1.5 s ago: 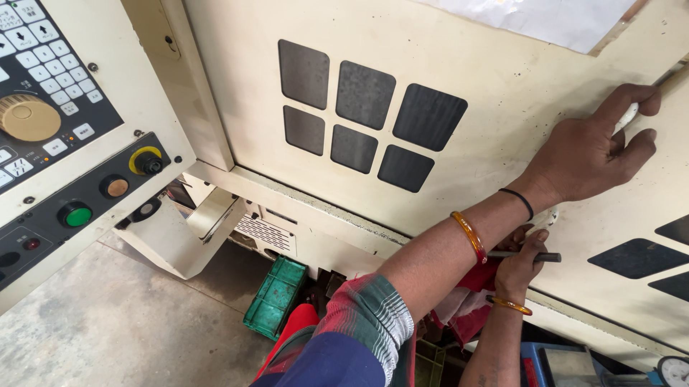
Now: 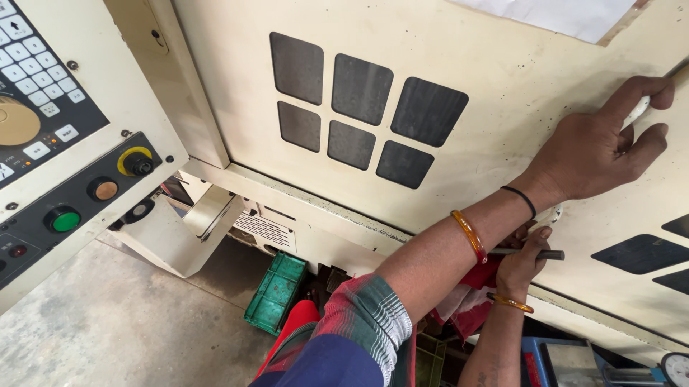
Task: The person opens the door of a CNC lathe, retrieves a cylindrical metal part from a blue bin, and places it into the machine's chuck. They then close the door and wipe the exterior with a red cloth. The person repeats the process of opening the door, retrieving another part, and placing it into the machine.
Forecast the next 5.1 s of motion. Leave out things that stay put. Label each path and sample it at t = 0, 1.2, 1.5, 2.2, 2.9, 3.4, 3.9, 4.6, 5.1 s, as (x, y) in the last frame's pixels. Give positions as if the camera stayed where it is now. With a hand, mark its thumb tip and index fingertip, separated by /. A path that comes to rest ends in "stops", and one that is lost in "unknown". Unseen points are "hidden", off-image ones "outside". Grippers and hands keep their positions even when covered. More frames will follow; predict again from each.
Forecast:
left hand: (663, 137)/(660, 102) (662, 135)/(661, 99) (662, 134)/(658, 99) (664, 135)/(661, 97) (652, 139)/(661, 89) (605, 169)/(606, 135) (598, 172)/(594, 151) stops

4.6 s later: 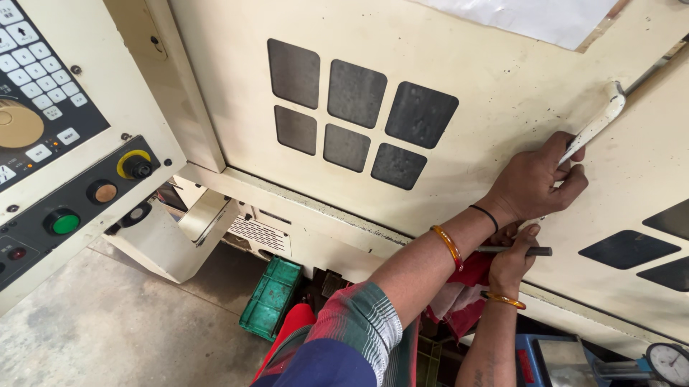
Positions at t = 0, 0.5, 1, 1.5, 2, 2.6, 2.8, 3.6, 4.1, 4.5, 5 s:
left hand: (580, 172)/(574, 156) (581, 173)/(575, 156) (580, 173)/(573, 158) (581, 177)/(569, 165) (573, 172)/(561, 166) (570, 174)/(560, 166) (568, 174)/(558, 164) (569, 179)/(560, 163) stops
right hand: (540, 226)/(510, 235) (540, 226)/(511, 236) (538, 227)/(510, 235) (537, 229)/(510, 236) (545, 235)/(516, 239) stops

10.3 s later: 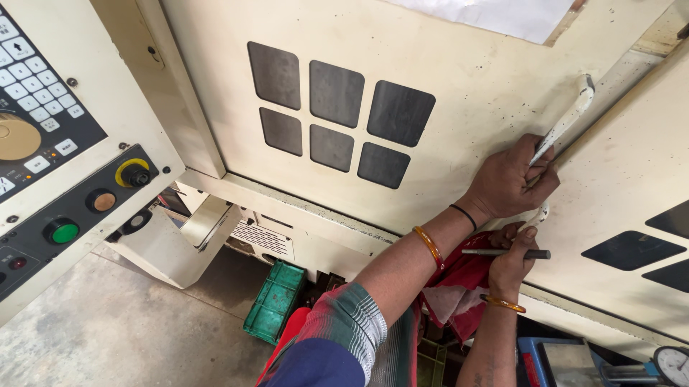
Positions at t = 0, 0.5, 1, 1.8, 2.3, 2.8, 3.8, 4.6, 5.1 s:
cream sliding lathe door with six windows: (380, 108) (379, 107) (378, 108) (380, 106) (374, 124) (377, 107) (383, 110) stops
left hand: (555, 171)/(545, 155) (553, 172)/(544, 155) (553, 171)/(542, 154) (565, 176)/(551, 151) (568, 177)/(559, 150) (559, 174)/(551, 156) stops

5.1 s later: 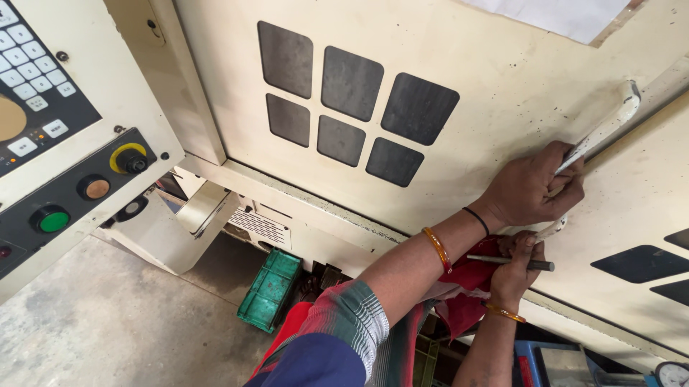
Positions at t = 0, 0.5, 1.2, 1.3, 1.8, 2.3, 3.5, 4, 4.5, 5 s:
cream sliding lathe door with six windows: (398, 102) (398, 102) (397, 102) (397, 102) (396, 103) (396, 102) (370, 93) (348, 89) (337, 90) (293, 80)
cylindrical metal rod: (510, 261) (510, 261) (509, 261) (509, 261) (509, 261) (509, 260) (505, 259) (492, 289) (424, 246) (443, 185)
left hand: (579, 186)/(574, 165) (578, 185)/(574, 164) (576, 185)/(572, 165) (577, 184)/(572, 163) (578, 183)/(569, 165) (577, 183)/(568, 165) (552, 165)/(533, 163) (517, 156)/(500, 157) (500, 158)/(483, 156) (442, 141)/(425, 138)
right hand: (532, 237)/(521, 238) (532, 237)/(519, 237) (532, 237)/(518, 238) (531, 237)/(518, 238) (530, 237)/(516, 238) (531, 236)/(515, 238) (526, 235)/(512, 240) (489, 258)/(489, 254) (453, 236)/(444, 234) (455, 182)/(476, 178)

